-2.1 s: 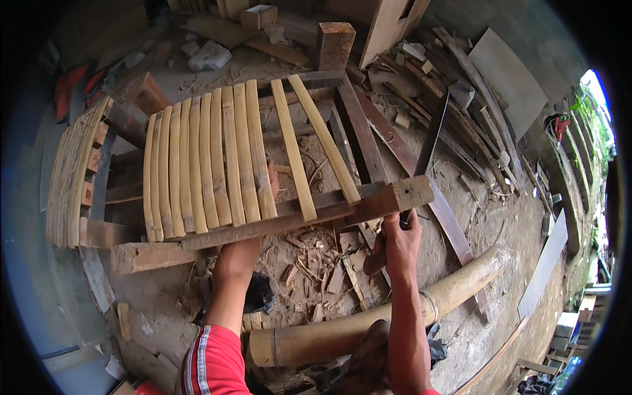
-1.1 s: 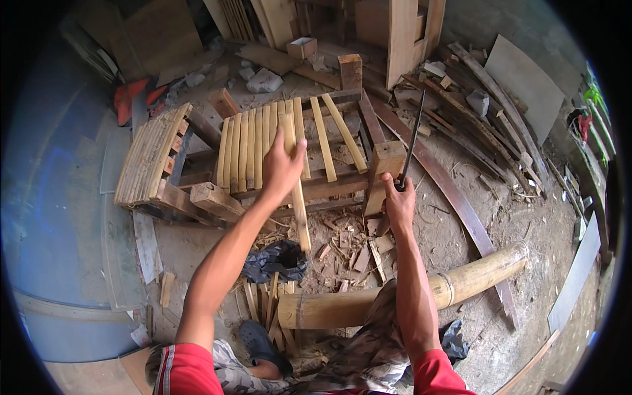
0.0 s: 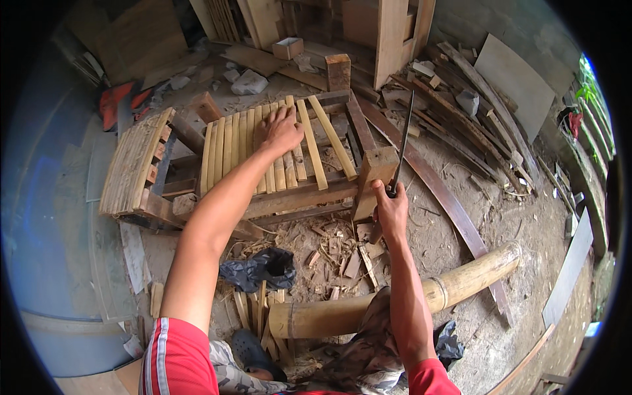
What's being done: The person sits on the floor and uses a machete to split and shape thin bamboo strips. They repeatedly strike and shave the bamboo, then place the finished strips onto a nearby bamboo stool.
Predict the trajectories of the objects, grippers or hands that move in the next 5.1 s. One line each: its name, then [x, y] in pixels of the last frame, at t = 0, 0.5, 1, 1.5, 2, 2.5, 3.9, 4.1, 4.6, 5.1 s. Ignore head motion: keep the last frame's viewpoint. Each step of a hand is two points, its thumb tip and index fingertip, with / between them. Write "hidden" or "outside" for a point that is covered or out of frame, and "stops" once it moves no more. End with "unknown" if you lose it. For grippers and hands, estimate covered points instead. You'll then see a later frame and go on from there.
machete: [404, 146] [431, 154] [337, 137] [329, 137] [327, 137] [323, 134] [326, 135] [327, 145] [339, 168] [354, 165]
thin bamboo strip: [333, 136] [333, 136] [333, 136] [333, 136] [333, 136] [333, 136] [316, 139] [317, 138] [311, 137] hidden
left hand: [297, 124]/[288, 106] [307, 137]/[293, 121] [322, 193]/[305, 140] [314, 188]/[309, 144] [314, 192]/[310, 145] [316, 187]/[305, 143] [323, 190]/[315, 143] [322, 190]/[314, 142] [323, 146]/[310, 119] unknown
right hand: [373, 180]/[382, 187] [387, 178]/[391, 183] [331, 187]/[335, 177] [318, 178]/[321, 170] [322, 182]/[324, 174] [319, 179]/[327, 168] [323, 179]/[330, 175] [327, 192]/[335, 177] [342, 220]/[349, 201] [351, 216]/[359, 197]

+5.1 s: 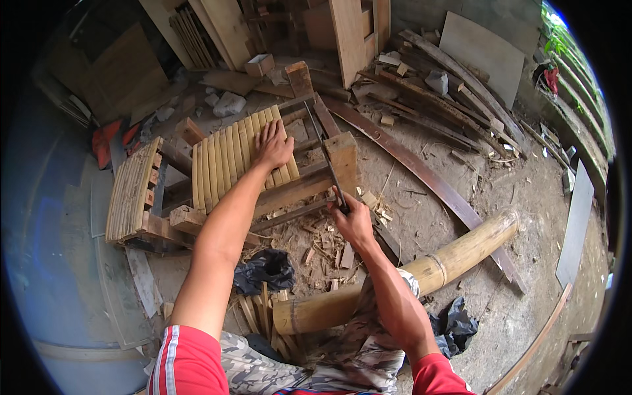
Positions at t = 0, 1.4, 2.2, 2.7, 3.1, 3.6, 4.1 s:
machete: [326, 158] [323, 163] [330, 159] [346, 162] [355, 218] [302, 288] [319, 326]
thin bamboo strip: hidden [286, 138] [282, 125] [247, 156] [278, 253] [282, 309] [315, 329]
right hand: [331, 205]/[336, 186] [330, 209]/[335, 193] [335, 206]/[339, 189] [340, 213]/[344, 198] [339, 258]/[343, 267] [308, 345]/[321, 345] [332, 381]/[340, 374]

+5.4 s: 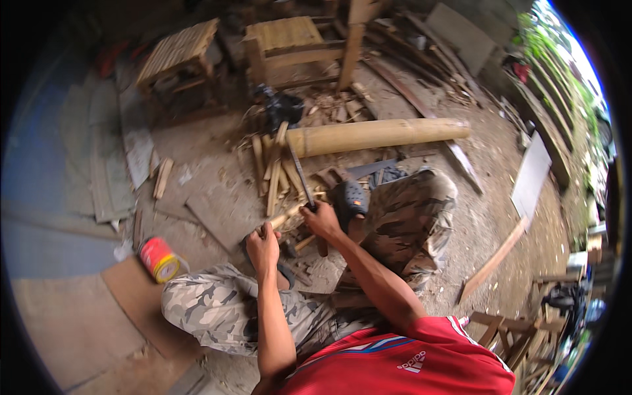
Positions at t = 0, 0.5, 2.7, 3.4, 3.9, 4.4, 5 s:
machete: [301, 178] [291, 190] [250, 215] [251, 216] [252, 220] [241, 226] [241, 225]
thin bamboo strip: [283, 218] [242, 211] [249, 222] [248, 219] [247, 222] [243, 225] [243, 225]
left hand: [269, 221]/[278, 235] [227, 213]/[237, 224] [226, 215]/[238, 222] [227, 210]/[242, 219] [220, 219]/[238, 226] stops
right hand: [306, 208]/[311, 209] [293, 216]/[303, 219] [267, 231]/[274, 235] [270, 232]/[278, 235] [272, 234]/[278, 237] [265, 240]/[271, 243] [267, 241]/[272, 242]

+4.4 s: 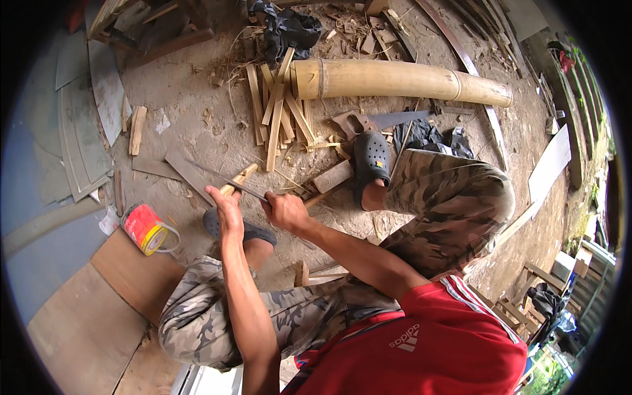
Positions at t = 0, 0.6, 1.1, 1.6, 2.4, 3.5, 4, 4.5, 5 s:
machete: [234, 184] [234, 182] [257, 171] [238, 189] [268, 187] [257, 177] [253, 179] [259, 175] [243, 164]
left hand: [204, 190]/[232, 185] [204, 188]/[230, 184] [206, 186]/[234, 184] [198, 187]/[229, 182] [202, 184]/[231, 181] [213, 198]/[236, 190] [216, 181]/[237, 179] stops
right hand: [264, 201]/[271, 203] [266, 202]/[273, 202] [282, 191]/[285, 193] [277, 201]/[281, 203] [293, 204]/[295, 209] [276, 194]/[282, 197] [282, 194]/[285, 199] [282, 197]/[286, 201] [267, 186]/[272, 190]

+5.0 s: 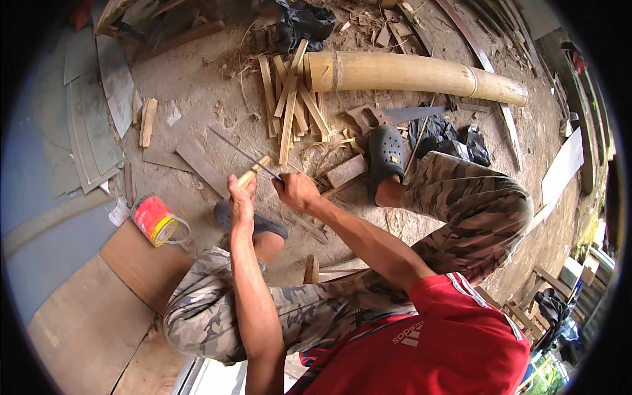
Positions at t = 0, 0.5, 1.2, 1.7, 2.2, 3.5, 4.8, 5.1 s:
machete: [252, 159] [252, 162] [243, 166] [249, 168] [262, 175] [256, 167] [268, 168] [277, 174]
thin bamboo strip: [251, 173] [250, 172] [249, 176] [248, 177] [250, 179] [246, 178] [243, 183] [242, 183]
left hand: [228, 176]/[245, 176] [225, 176]/[247, 174] [224, 180]/[248, 177] [222, 184]/[248, 179] [224, 186]/[249, 179] [219, 182]/[247, 175] [216, 192]/[245, 182] [213, 190]/[244, 180]
right hand: [277, 182]/[282, 185] [278, 189]/[286, 190] [272, 187]/[278, 188] [273, 188]/[280, 190] [287, 190]/[291, 192] [285, 185]/[289, 187] [295, 187]/[300, 192] [302, 194]/[304, 196]

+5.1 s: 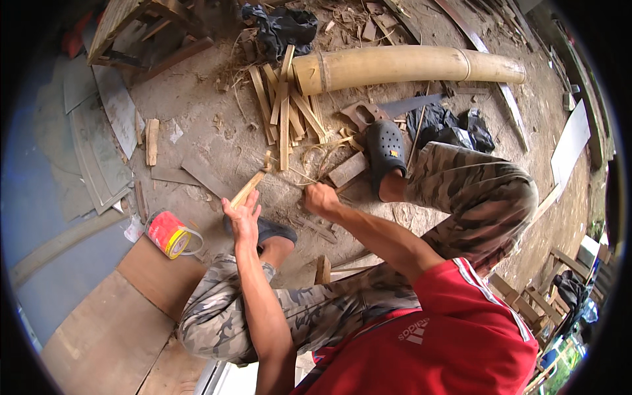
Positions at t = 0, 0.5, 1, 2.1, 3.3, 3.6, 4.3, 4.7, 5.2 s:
machete: [281, 179] [286, 173] [290, 172] [291, 161] [252, 139] [274, 149] [288, 164] [287, 178] [250, 158]
thin bamboo strip: [246, 191] [250, 186] [251, 184] [260, 190] [235, 207] [223, 203] [252, 188] [255, 191] [262, 190]
left hand: [219, 200]/[249, 188] [221, 195]/[250, 186] [222, 194]/[248, 187] [248, 202]/[263, 203] [227, 200]/[227, 196] [202, 206]/[214, 195] [239, 188]/[243, 188] [238, 191]/[247, 190] [242, 197]/[263, 188]
right hand: [307, 196]/[310, 198] [313, 194]/[317, 196] [315, 192]/[318, 196] [315, 178]/[323, 173] [272, 198]/[280, 193] [290, 195]/[297, 195] [307, 198]/[308, 184] [304, 203]/[311, 199] [273, 186]/[282, 186]

